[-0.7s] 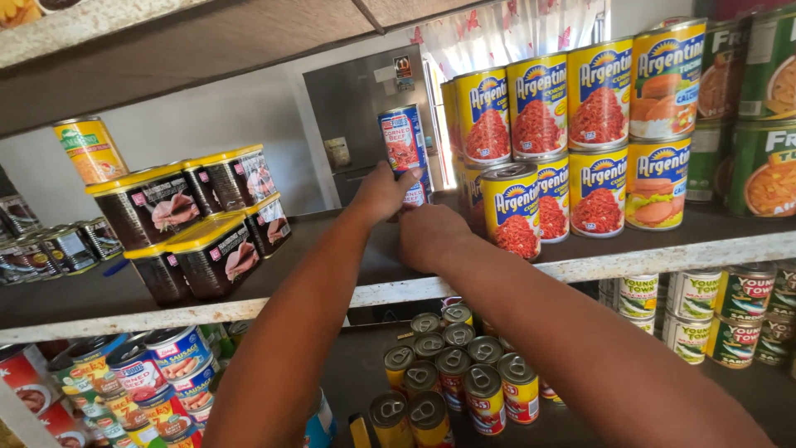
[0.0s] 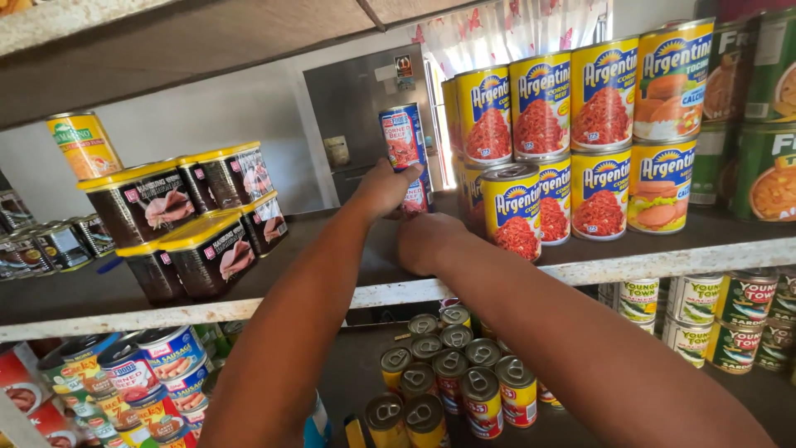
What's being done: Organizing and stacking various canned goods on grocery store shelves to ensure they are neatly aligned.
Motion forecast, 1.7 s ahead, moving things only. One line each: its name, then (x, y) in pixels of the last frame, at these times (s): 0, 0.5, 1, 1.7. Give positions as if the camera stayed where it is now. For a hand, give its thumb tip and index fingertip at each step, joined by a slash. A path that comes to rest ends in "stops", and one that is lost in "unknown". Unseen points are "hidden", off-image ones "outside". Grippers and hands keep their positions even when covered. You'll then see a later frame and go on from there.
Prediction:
left hand: (422, 164)/(410, 175) (420, 161)/(395, 173) (381, 169)/(368, 166) outside/(794, 248)
right hand: (411, 254)/(415, 256) (411, 252)/(417, 255) (397, 237)/(404, 234) outside

